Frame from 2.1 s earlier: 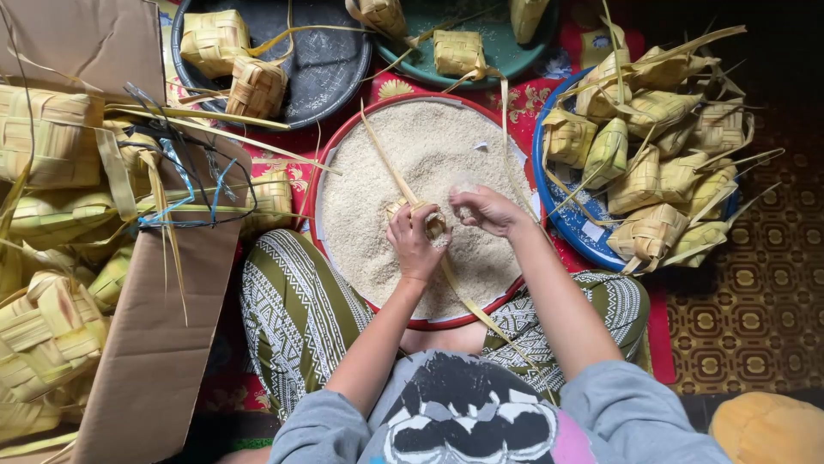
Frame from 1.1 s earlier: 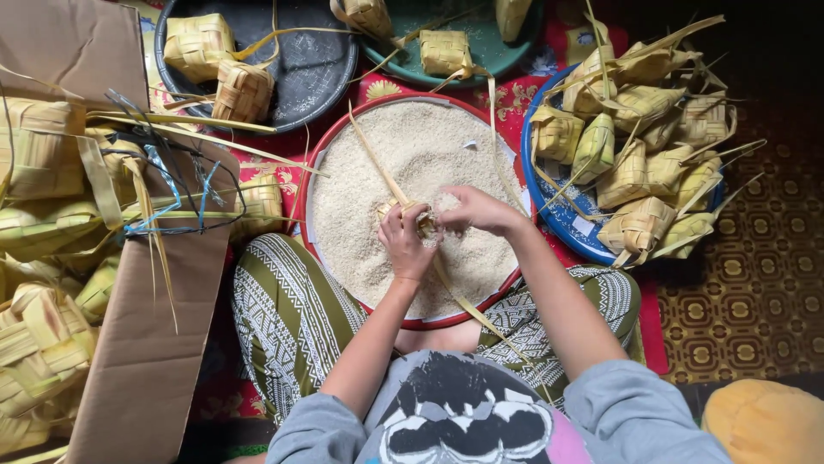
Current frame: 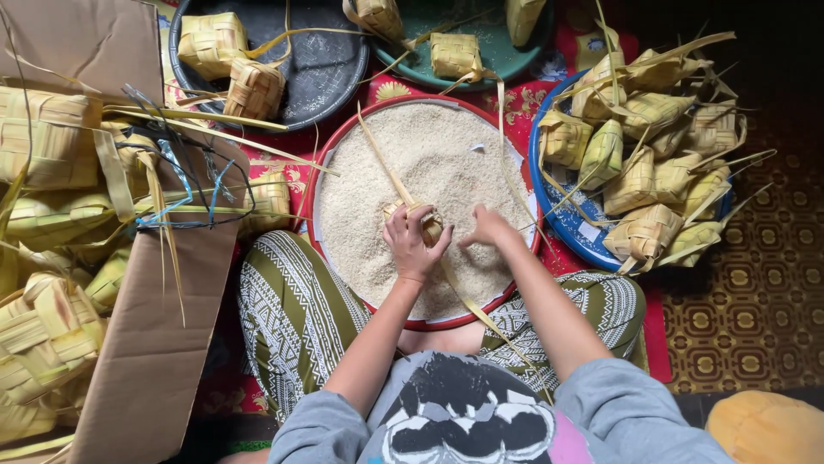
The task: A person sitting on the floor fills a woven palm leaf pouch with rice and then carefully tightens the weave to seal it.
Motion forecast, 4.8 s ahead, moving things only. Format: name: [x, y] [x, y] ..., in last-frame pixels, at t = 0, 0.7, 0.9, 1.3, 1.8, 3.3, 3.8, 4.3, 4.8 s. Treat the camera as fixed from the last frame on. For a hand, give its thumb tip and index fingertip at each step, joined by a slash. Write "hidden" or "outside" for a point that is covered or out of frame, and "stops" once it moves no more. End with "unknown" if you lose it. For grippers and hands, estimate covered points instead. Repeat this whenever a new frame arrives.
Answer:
right hand: [454, 252]/[471, 221] [449, 216]/[449, 194] [438, 214]/[449, 186] [446, 215]/[445, 201] [441, 255]/[466, 223] [435, 211]/[433, 197] [451, 249]/[466, 223] [448, 216]/[443, 194] [452, 207]/[461, 207]

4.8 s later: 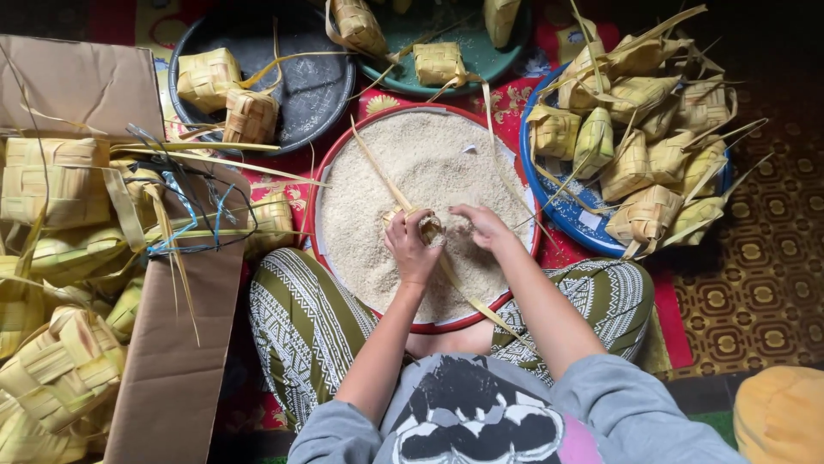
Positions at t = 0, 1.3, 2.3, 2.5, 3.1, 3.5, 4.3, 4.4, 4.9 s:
woven palm leaf pouch: [417, 229] [405, 213] [389, 200] [395, 202] [396, 208] [420, 232] stops
left hand: [445, 235]/[427, 213] [426, 215]/[400, 197] [413, 195]/[386, 182] [416, 199]/[391, 186] [418, 205]/[391, 190] [442, 243]/[423, 219] [435, 232]/[411, 223] [436, 232]/[420, 214] [440, 230]/[419, 211]
right hand: [452, 210]/[461, 208] [436, 244]/[423, 199] [446, 276]/[454, 257] [461, 263]/[459, 262] [472, 286]/[470, 281] [484, 282]/[488, 288] [441, 223]/[439, 211] [453, 213]/[467, 197] [446, 212]/[452, 203]

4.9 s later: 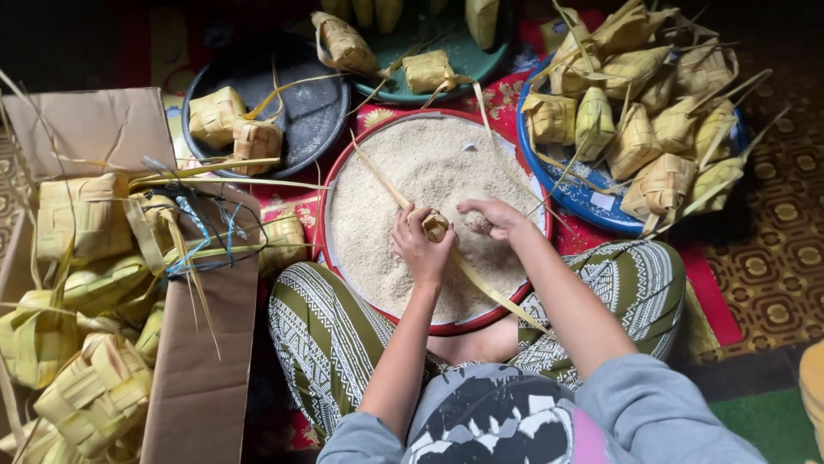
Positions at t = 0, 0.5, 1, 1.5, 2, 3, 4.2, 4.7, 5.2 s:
right hand: [454, 209]/[461, 200] [463, 268]/[478, 225] [446, 229]/[442, 213] [463, 211]/[470, 199] [446, 222]/[456, 209] [462, 205]/[473, 201] [465, 196]/[456, 201] [449, 193]/[453, 170] [461, 182]/[452, 188]

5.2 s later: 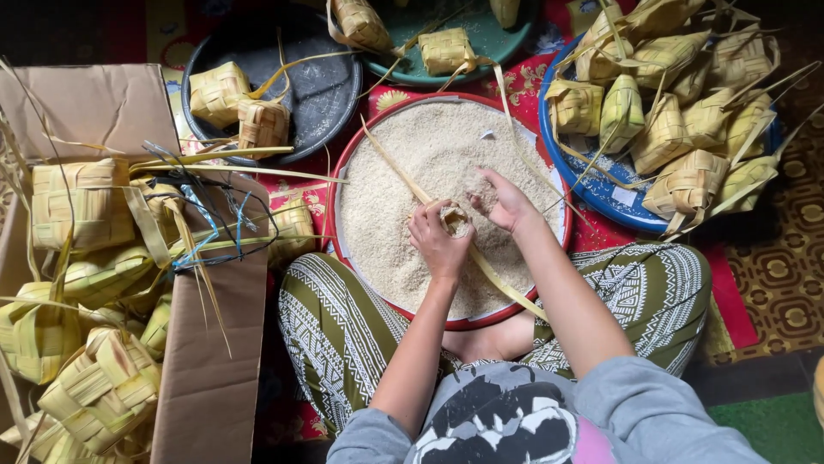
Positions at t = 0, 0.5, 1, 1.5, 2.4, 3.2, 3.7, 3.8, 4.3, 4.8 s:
right hand: [480, 169]/[470, 174] [474, 214]/[488, 214] [468, 182]/[462, 180] [464, 186]/[468, 186] [484, 197]/[476, 197] [475, 190]/[468, 194] [471, 200]/[487, 199] [465, 207]/[482, 203] [452, 180]/[452, 186] [480, 181]/[480, 191]

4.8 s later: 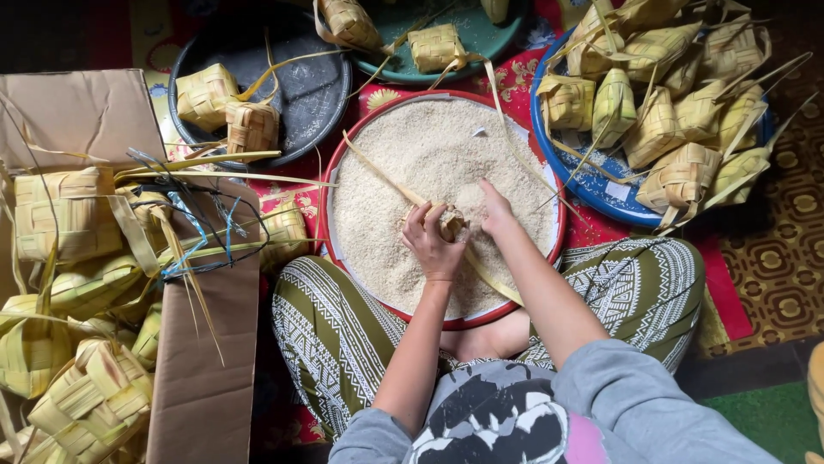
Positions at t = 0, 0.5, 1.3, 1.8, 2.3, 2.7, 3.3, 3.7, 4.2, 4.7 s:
right hand: [477, 177]/[477, 188] [464, 175]/[472, 177] [450, 173]/[453, 183] [472, 171]/[461, 171] [475, 217]/[489, 214] [465, 198]/[460, 196] [477, 206]/[485, 207] [459, 202]/[453, 195] [477, 188]/[476, 182] [462, 192]/[462, 181]

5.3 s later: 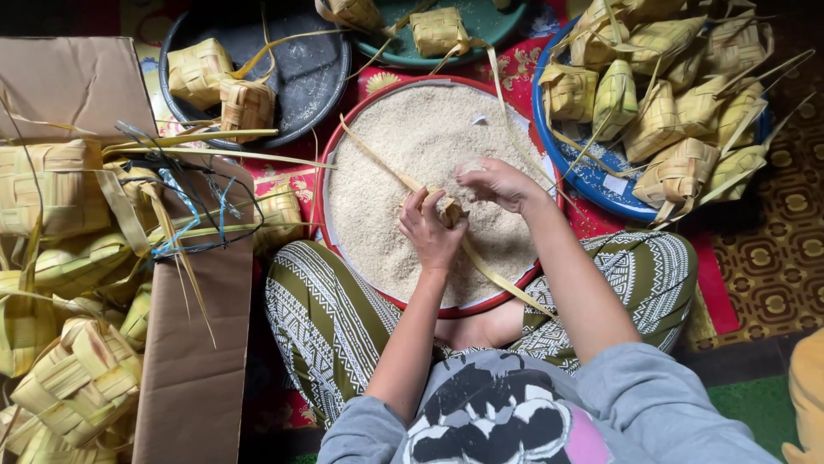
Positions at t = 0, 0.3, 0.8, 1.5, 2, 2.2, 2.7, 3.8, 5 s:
woven palm leaf pouch: [438, 210] [437, 213] [436, 214] [436, 213] [433, 215] [437, 215] [435, 214] [422, 199] [453, 192]
left hand: [459, 221]/[441, 196] [460, 219]/[440, 199] [460, 222]/[439, 197] [459, 220]/[439, 197] [461, 220]/[439, 200] [466, 218]/[440, 198] [462, 220]/[438, 196] [392, 157]/[393, 157] [461, 182]/[453, 171]
right hand: [458, 184]/[454, 172] [467, 184]/[467, 172] [457, 181]/[453, 174] [453, 170]/[457, 163] [466, 197]/[476, 180] [463, 208]/[475, 206] [455, 199]/[451, 180] [434, 228]/[441, 192] [460, 211]/[466, 188]

